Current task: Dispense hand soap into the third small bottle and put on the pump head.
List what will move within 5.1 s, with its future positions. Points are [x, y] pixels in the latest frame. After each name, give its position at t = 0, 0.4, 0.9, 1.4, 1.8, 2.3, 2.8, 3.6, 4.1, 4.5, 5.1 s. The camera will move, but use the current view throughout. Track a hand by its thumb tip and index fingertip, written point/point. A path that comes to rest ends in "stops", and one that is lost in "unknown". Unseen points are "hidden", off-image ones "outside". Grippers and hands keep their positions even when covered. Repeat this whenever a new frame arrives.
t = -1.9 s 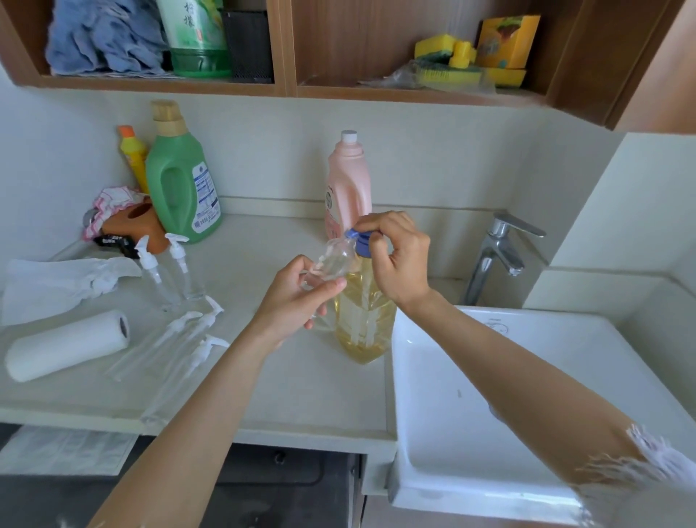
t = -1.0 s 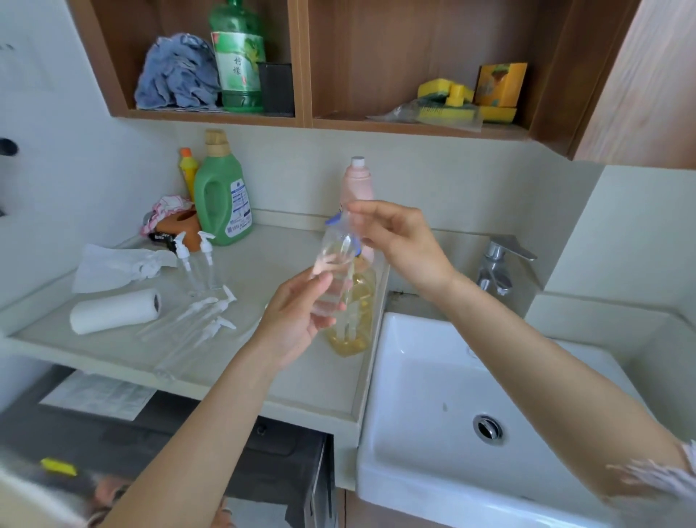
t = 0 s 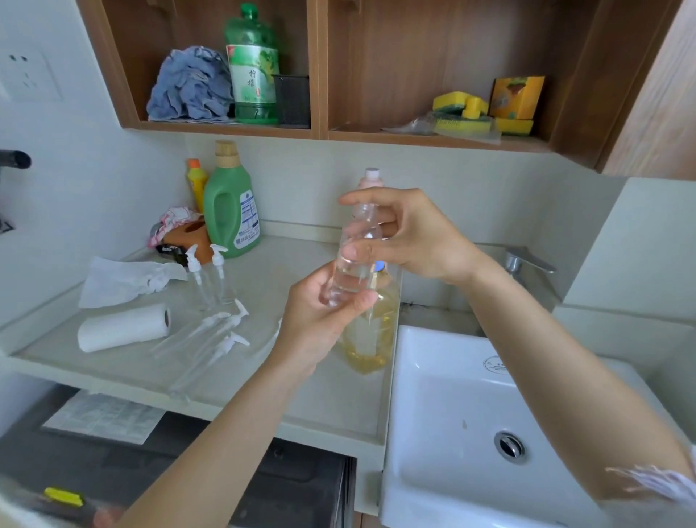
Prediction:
small clear plastic bottle: [355, 259] [326, 282] [338, 269] [338, 267] [333, 279] [335, 273] [336, 273] [336, 276] [340, 268] [340, 277] [340, 278]
left hand: [386, 293]/[372, 271] [344, 300]/[338, 292] [349, 283]/[343, 270] [357, 277]/[349, 260] [352, 287]/[340, 276] [355, 282]/[346, 272] [353, 283]/[344, 274] [352, 286]/[343, 280] [356, 279]/[348, 274] [359, 287]/[348, 285] [357, 292]/[350, 286]
right hand: [341, 253]/[337, 203] [372, 214]/[362, 208] [374, 230]/[366, 229] [376, 237]/[364, 232] [377, 247]/[362, 246] [382, 236]/[362, 233] [378, 244]/[362, 239] [379, 248]/[361, 245] [380, 236]/[362, 234] [383, 248]/[363, 242] [378, 246]/[363, 247]

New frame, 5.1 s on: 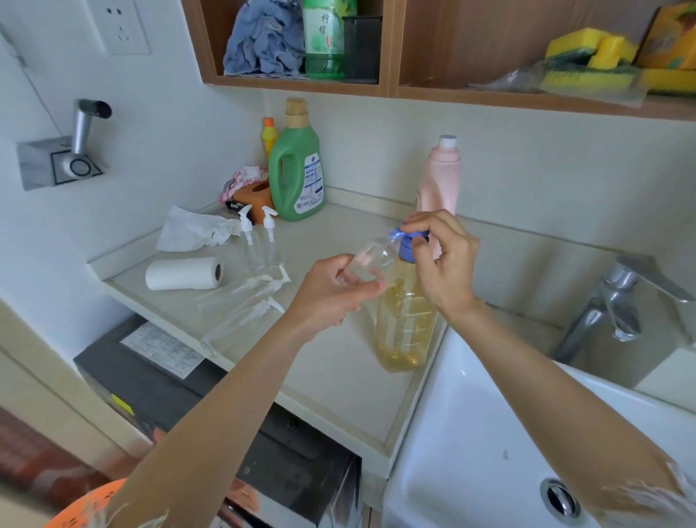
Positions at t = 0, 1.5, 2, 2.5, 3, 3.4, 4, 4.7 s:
left hand: [386, 282]/[379, 274] [378, 271]/[378, 274] [374, 273]/[377, 274] [377, 262]/[378, 257] [365, 263]/[367, 275] [346, 254]/[353, 257] [365, 269]/[350, 273] [355, 252]/[361, 278]
right hand: [422, 231]/[404, 229] [422, 211]/[401, 213] [427, 212]/[407, 211] [428, 209]/[407, 211] [424, 219]/[405, 230] [433, 207]/[409, 213] [425, 215]/[405, 215] [422, 226]/[401, 223]

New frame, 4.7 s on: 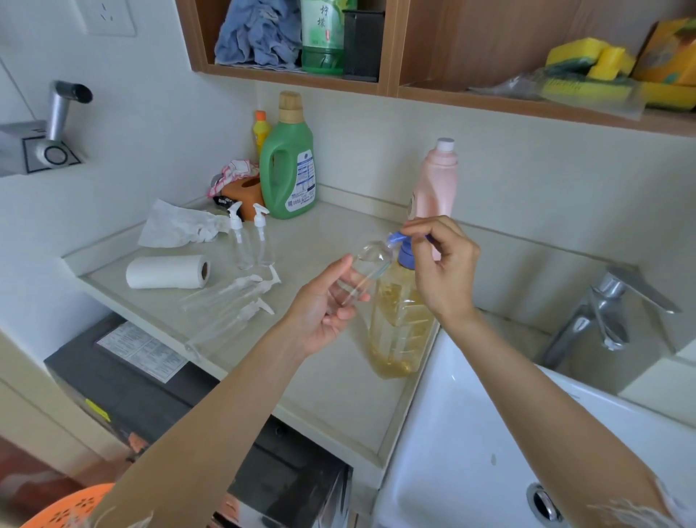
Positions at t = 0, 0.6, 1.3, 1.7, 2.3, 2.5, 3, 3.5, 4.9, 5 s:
small clear plastic bottle: [360, 273] [362, 270] [363, 266] [359, 276] [363, 279] [369, 278] [361, 281] [359, 269] [275, 333] [275, 333]
yellow soap bottle with blue pump: [401, 315] [400, 314] [403, 314] [402, 315] [403, 314] [401, 313] [401, 314] [396, 314] [376, 298] [376, 298]
left hand: [353, 258]/[358, 285] [356, 253]/[365, 281] [368, 267]/[371, 275] [364, 274]/[368, 285] [365, 268]/[372, 290] [367, 269]/[374, 292] [361, 269]/[372, 290] [365, 281]/[367, 282] [255, 322]/[258, 298] [260, 323]/[264, 301]
right hand: [423, 233]/[401, 230] [426, 226]/[405, 221] [436, 221]/[407, 216] [430, 237]/[403, 232] [436, 221]/[407, 218] [434, 222]/[408, 216] [429, 239]/[406, 229] [419, 228]/[397, 218] [311, 295]/[309, 297] [320, 275]/[310, 271]

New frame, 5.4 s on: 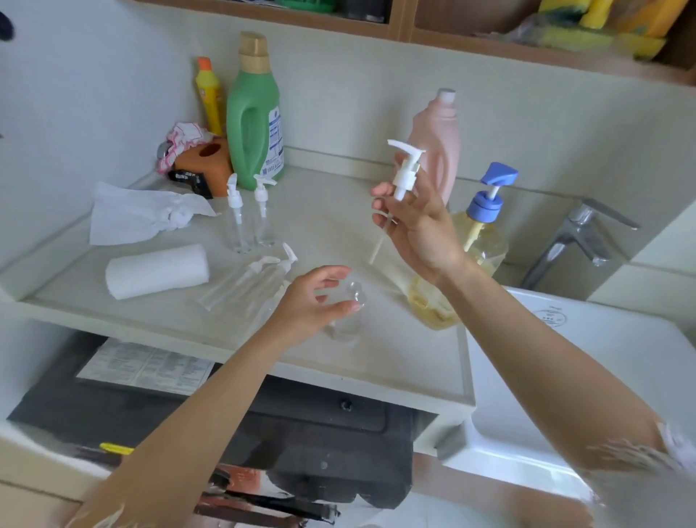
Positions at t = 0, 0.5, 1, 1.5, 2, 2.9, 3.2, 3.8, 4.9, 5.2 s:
small clear plastic bottle: [349, 312] [347, 314] [344, 320] [346, 318] [347, 317] [347, 318] [350, 319] [351, 319] [361, 261] [321, 229]
white pump head with tube: [406, 174] [390, 216] [354, 282] [356, 278] [357, 278] [360, 276] [360, 277] [362, 282] [371, 218] [323, 192]
small clear plastic bottle: [264, 312] [264, 312] [264, 312] [264, 312] [264, 312] [264, 312] [264, 312] [264, 312] [261, 327] [260, 331]
left hand: [359, 302]/[352, 271] [366, 301]/[362, 284] [360, 299]/[359, 285] [363, 299]/[361, 283] [361, 300]/[361, 284] [360, 303]/[360, 285] [363, 304]/[361, 284] [365, 305]/[363, 285] [310, 283]/[307, 260] [281, 293]/[281, 277]
right hand: [380, 200]/[393, 158] [367, 230]/[362, 203] [353, 274]/[346, 246] [344, 283]/[349, 252] [347, 292]/[345, 246] [345, 288]/[363, 278] [347, 288]/[361, 246] [350, 296]/[351, 281] [363, 229]/[364, 231] [319, 198]/[318, 200]

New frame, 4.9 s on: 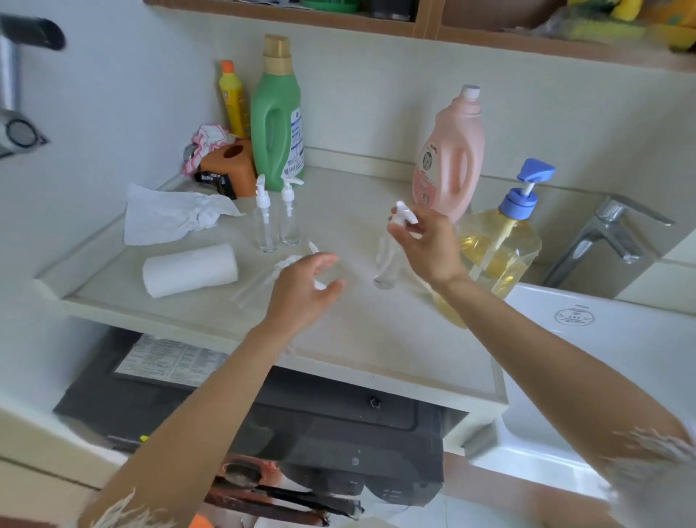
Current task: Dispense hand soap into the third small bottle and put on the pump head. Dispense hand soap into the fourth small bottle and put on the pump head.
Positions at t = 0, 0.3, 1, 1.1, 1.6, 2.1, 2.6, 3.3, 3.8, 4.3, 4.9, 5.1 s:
small clear plastic bottle: [389, 259] [346, 228] stops
white pump head with tube: [401, 217] [350, 191] [353, 201] stops
small clear plastic bottle: [291, 327] [291, 328] [332, 305] [340, 300] [364, 323] [370, 326] [370, 327] [377, 337] [372, 330] [425, 292] [511, 207] [512, 204]
white pump head with tube: [319, 285] [311, 287] [357, 289] [368, 283] [399, 306] [407, 309] [416, 313] [424, 334] [477, 323] [461, 328] stops
yellow soap bottle with blue pump: [495, 253] [495, 253] [495, 253] [495, 253] [495, 253] [495, 253] [495, 253] [495, 253] [495, 253] [495, 253] [502, 265] [506, 264]
left hand: [341, 281]/[337, 258] [312, 291]/[311, 275] [351, 306]/[342, 287] [363, 301]/[353, 279] [385, 325]/[373, 309] [389, 331]/[379, 312] [389, 333]/[381, 312] [388, 346]/[388, 327] [387, 341]/[385, 322] [448, 291]/[436, 283] [525, 213]/[501, 200] [517, 213]/[508, 198]
right hand: [393, 228]/[394, 229] [346, 198]/[345, 199] [357, 257]/[354, 253] [359, 269]/[364, 281] [389, 310]/[395, 307] [395, 316]/[396, 304] [399, 311]/[402, 306] [409, 336]/[408, 332] [467, 335]/[471, 335] [453, 331]/[458, 327] [538, 164]/[516, 173] [542, 168]/[509, 168]

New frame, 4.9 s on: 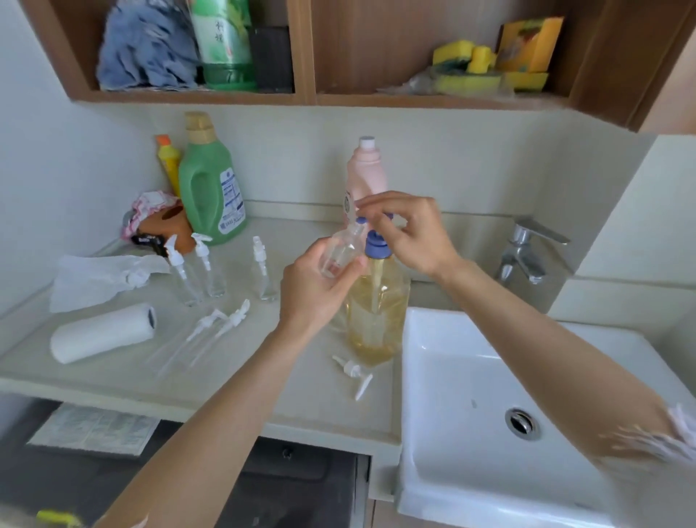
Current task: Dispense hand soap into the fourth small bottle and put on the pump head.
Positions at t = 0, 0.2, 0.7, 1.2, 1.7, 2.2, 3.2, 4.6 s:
left hand: [364, 255]/[352, 244] [366, 255]/[356, 242] [368, 265]/[348, 261] [367, 252]/[350, 243] [364, 253]/[350, 246] [367, 265]/[355, 252] [366, 259]/[355, 248] [361, 259]/[345, 249]
right hand: [377, 210]/[365, 218] [378, 213]/[358, 215] [385, 238]/[359, 231] [385, 213]/[363, 213] [386, 213]/[358, 216] [393, 245]/[363, 228] [393, 236]/[370, 228] [390, 219]/[367, 215]

